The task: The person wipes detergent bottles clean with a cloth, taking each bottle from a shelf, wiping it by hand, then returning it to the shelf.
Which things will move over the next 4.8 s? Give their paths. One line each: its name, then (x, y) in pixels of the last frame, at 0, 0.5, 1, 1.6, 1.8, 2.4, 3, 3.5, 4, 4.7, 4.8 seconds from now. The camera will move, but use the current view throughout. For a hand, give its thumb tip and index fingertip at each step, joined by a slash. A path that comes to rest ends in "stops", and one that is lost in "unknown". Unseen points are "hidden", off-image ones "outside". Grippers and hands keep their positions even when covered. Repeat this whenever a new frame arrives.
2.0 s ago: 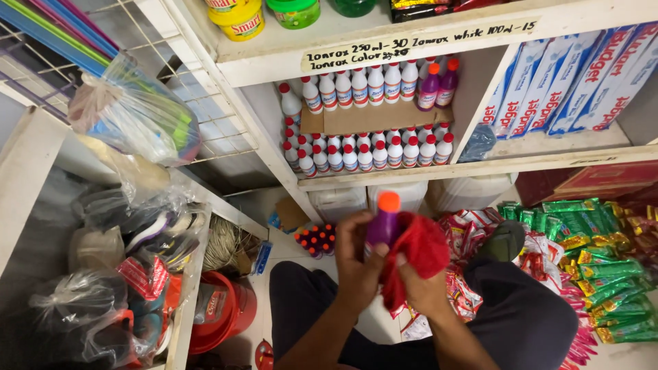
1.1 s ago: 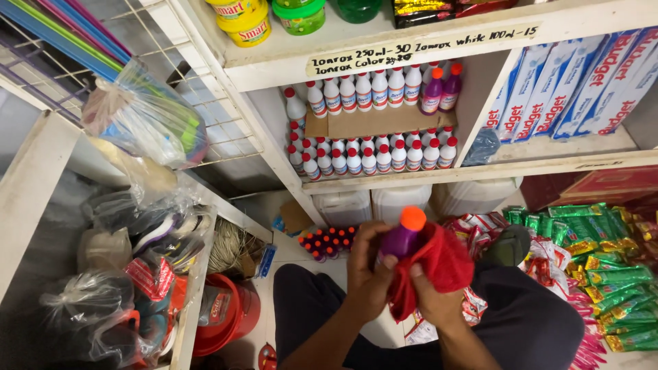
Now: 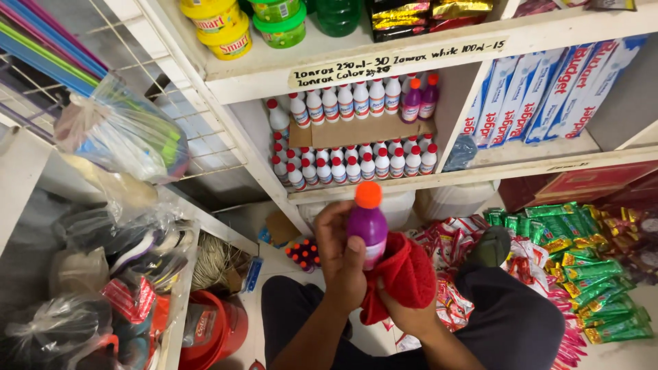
purple bottle with orange cap: (367, 228) (397, 271) (364, 224) (395, 242) (370, 220) (398, 256) (390, 250) (391, 243) (348, 200) (354, 207) (352, 200)
red cloth: (404, 273) (449, 261) (401, 271) (429, 277) (407, 271) (438, 269) (419, 288) (411, 287) (368, 293) (375, 296) (373, 297)
left hand: (364, 243)/(359, 208) (398, 286)/(396, 254) (346, 235)/(351, 209) (385, 258)/(383, 226) (354, 232)/(352, 202) (389, 269)/(395, 247) (383, 261)/(389, 233) (388, 255)/(382, 226) (340, 206)/(337, 181) (349, 217)/(341, 187) (341, 213)/(336, 185)
right hand: (377, 280)/(389, 246) (424, 265)/(426, 245) (378, 279)/(397, 243) (400, 278)/(411, 251) (382, 281)/(409, 238) (413, 278)/(434, 245) (391, 274)/(410, 246) (385, 271)/(396, 249) (345, 298)/(356, 272) (347, 300)/(366, 264) (349, 300)/(362, 272)

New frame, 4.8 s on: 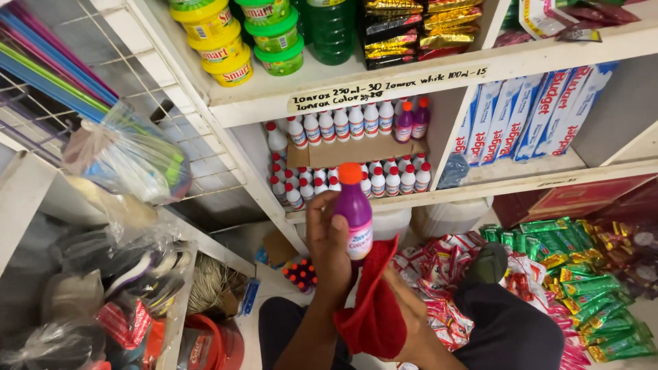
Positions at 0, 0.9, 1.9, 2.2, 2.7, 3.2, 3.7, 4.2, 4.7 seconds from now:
purple bottle with orange cap: (354, 214) (373, 239) (378, 250) (350, 231) (347, 242) (384, 294) (341, 232) (383, 308) (417, 335)
red cloth: (374, 308) (392, 308) (396, 306) (372, 318) (373, 309) (434, 289) (365, 308) (427, 285) (493, 327)
left hand: (344, 225)/(339, 200) (355, 246)/(361, 225) (373, 266)/(374, 237) (329, 239)/(336, 216) (358, 264)/(340, 231) (365, 295)/(379, 272) (313, 229)/(335, 216) (374, 273)/(400, 263) (381, 312)/(409, 325)
right hand: (351, 312)/(364, 283) (369, 299)/(383, 269) (373, 301)/(385, 273) (357, 317)/(368, 281) (365, 316)/(368, 281) (408, 296)/(415, 276) (357, 314)/(375, 278) (402, 300)/(416, 248) (449, 314)/(458, 266)

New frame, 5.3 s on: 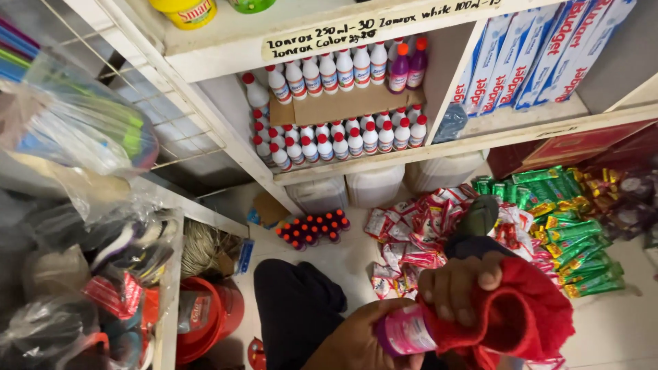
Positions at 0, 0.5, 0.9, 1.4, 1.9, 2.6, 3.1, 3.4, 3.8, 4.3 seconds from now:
purple bottle with orange cap: (419, 327) (414, 312) (389, 235) (417, 290) (416, 320) (410, 319) (422, 340) (397, 266) (395, 277) (361, 194)
red cloth: (509, 311) (501, 299) (444, 210) (479, 258) (491, 289) (482, 289) (502, 313) (462, 258) (457, 261) (382, 275)
left hand: (382, 293)/(419, 309) (362, 281)/(402, 281) (376, 272)/(384, 249) (385, 285)/(392, 270) (394, 311)/(420, 301) (408, 339)/(418, 296) (396, 350)/(425, 342) (400, 295)/(382, 259) (392, 300)/(384, 256) (355, 221)/(348, 189)
right hand: (506, 294)/(485, 281) (473, 281)/(457, 245) (421, 227)/(438, 191) (458, 266)/(451, 232) (482, 272)/(462, 260) (462, 281)/(445, 279) (500, 289)/(484, 292) (425, 271)/(441, 231) (432, 283)/(427, 224) (374, 259)/(374, 238)

